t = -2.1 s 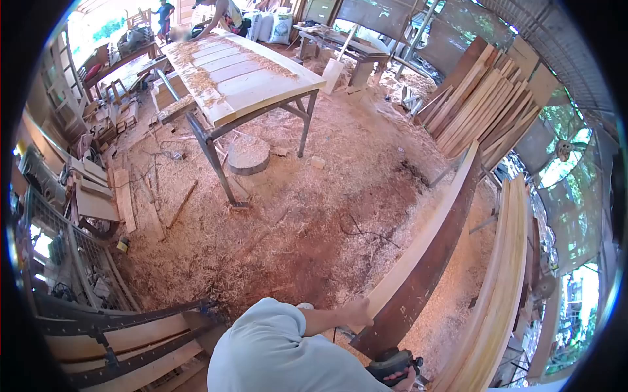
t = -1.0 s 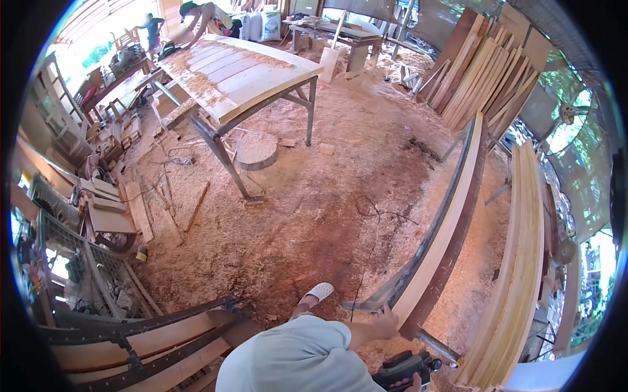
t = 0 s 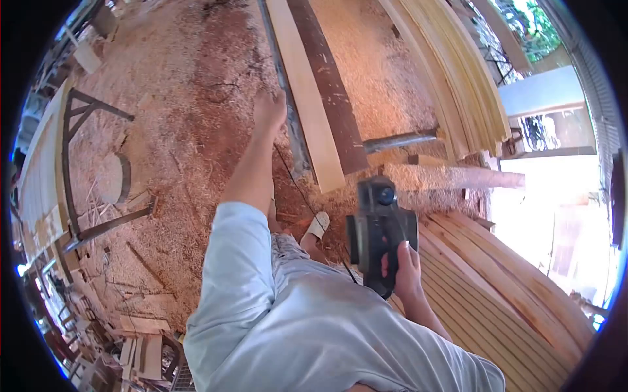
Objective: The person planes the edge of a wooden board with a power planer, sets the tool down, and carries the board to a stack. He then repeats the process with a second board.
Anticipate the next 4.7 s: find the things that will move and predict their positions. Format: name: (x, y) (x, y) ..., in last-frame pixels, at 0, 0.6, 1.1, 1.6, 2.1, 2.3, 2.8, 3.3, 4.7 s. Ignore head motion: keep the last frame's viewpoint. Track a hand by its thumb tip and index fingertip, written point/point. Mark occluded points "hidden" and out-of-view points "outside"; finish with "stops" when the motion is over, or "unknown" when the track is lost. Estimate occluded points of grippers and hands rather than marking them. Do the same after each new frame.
dark electric power planer: (381, 235) (345, 205) (338, 185) (318, 132) (307, 100) (306, 108) (303, 109) (295, 69) outside
left hand: (285, 91)/(272, 92) (314, 64)/(301, 61) (314, 67)/(301, 64) (318, 55)/(299, 57) (266, 70)/(273, 76) (343, 182)/(335, 184) (367, 197)/(360, 195) (372, 199)/(370, 188) (302, 134)/(299, 141)
right hand: (403, 240)/(387, 248) (355, 225)/(353, 240) (346, 200)/(345, 219) (327, 122)/(324, 145) (313, 71)/(311, 94) (311, 67)/(309, 91) (307, 64)/(305, 89) (296, 36)/(297, 61) outside

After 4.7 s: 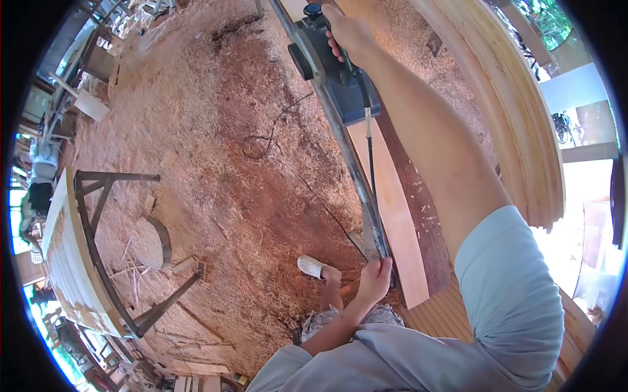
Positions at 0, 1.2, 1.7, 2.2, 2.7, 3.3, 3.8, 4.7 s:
dark electric power planer: (332, 61) (317, 44) (318, 48) (316, 42) (297, 10) outside outside outside
left hand: (388, 259)/(384, 263) (387, 292)/(382, 297) (280, 186)/(275, 182) (402, 152)/(399, 147) (396, 165)/(385, 162) (394, 177)/(394, 170) (380, 137)/(386, 139) outside
right hand: (325, 9)/(329, 35) (307, 22)/(321, 30) (310, 29)/(320, 36) (316, 28)/(321, 38) outside/(299, 2) outside outside outside

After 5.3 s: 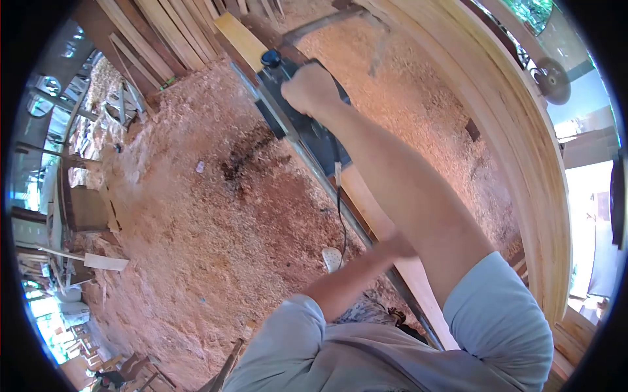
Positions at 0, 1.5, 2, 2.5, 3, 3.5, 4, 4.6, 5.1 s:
dark electric power planer: (302, 110) (223, 22) (232, 27) (337, 161) (371, 365) outside outside outside outside
long pale wooden board: (367, 204) (367, 204) (367, 204) (367, 204) (367, 204) (441, 319) (452, 344) (468, 349) (469, 352)
left hand: (433, 237)/(441, 225) (403, 181)/(400, 183) (302, 149)/(300, 159) (367, 114)/(360, 114) (422, 373)/(410, 362) (451, 340)/(451, 330) (450, 365)/(460, 356) (469, 370)/(476, 360) (465, 376)/(476, 366)
right hand: (289, 87)/(298, 88) (208, 1)/(213, 5) (231, 19)/(241, 16) (342, 196)/(362, 189) (341, 366)/(356, 366) outside outside outside outside

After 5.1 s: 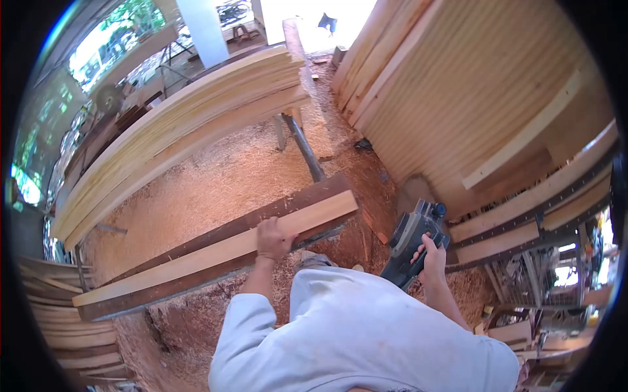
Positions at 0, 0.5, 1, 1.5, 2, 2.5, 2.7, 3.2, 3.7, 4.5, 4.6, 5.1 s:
dark electric power planer: (414, 243) (376, 182) (357, 187) (361, 195) (345, 203) (334, 212) (314, 222) (276, 242) (262, 246) (216, 263) (207, 267) (178, 281)
left hand: (296, 235)/(279, 219) (254, 234)/(240, 235) (237, 238)/(234, 248) (212, 245)/(211, 255) (215, 245)/(212, 255) (220, 240)/(218, 251) (220, 240)/(220, 250) (214, 245)/(211, 254) (337, 194)/(325, 190) (333, 187)/(331, 191) stops
right hand: (424, 235)/(426, 234) (397, 162)/(385, 180) (373, 176)/(382, 186) (380, 193)/(382, 194) (365, 203)/(372, 202) (350, 207)/(360, 206) (325, 217)/(339, 215) (258, 240)/(280, 236) (259, 251)/(256, 245) (205, 269)/(210, 265) (196, 274)/(202, 270) (161, 288)/(166, 286)

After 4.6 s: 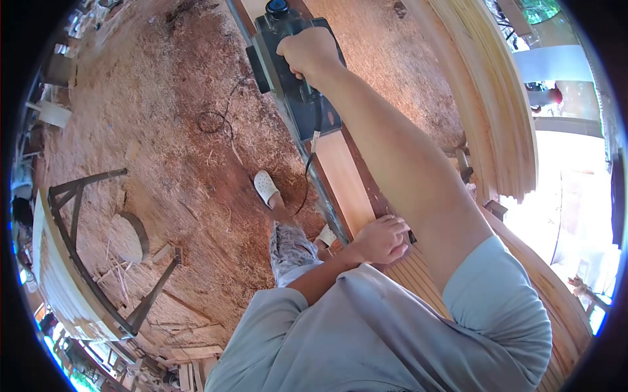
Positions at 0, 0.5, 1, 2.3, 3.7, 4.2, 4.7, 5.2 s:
dark electric power planer: (294, 69) (265, 22) outside outside outside outside hidden hidden
left hand: (404, 248)/(396, 243) (404, 251)/(400, 247) (384, 186)/(387, 178) (334, 62)/(344, 50) outside outside outside outside
right hand: (282, 51)/(289, 60) outside/(256, 5) outside outside unknown

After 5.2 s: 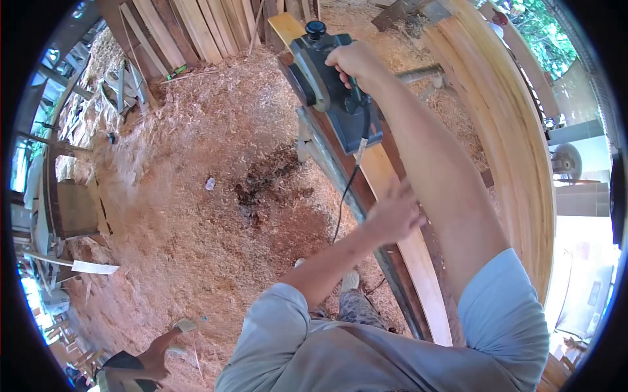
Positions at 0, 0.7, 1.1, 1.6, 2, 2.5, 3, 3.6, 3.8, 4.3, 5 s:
dark electric power planer: (334, 86) (287, 24) (281, 11) (309, 31) (410, 291) outside outside outside outside outside outside
long pale wooden board: (412, 250) (412, 250) (412, 250) (412, 250) (412, 250) (412, 250) (412, 250) (448, 370) (451, 391) (450, 382) (442, 362)
left hand: (421, 231)/(416, 220) (413, 216)/(410, 189) (411, 215)/(410, 187) (247, 179)/(246, 180) (211, 153)/(203, 154) (422, 272)/(434, 250) (428, 324)/(431, 304) (443, 373)/(452, 360) (443, 387)/(452, 378) (445, 390)/(450, 388) (446, 378)/(441, 373)
right hand: (327, 59)/(336, 67) (279, 2)/(284, 7) outside (318, 40)/(326, 36) (414, 313)/(423, 307) outside outside outside outside outside (482, 388)/(480, 388)

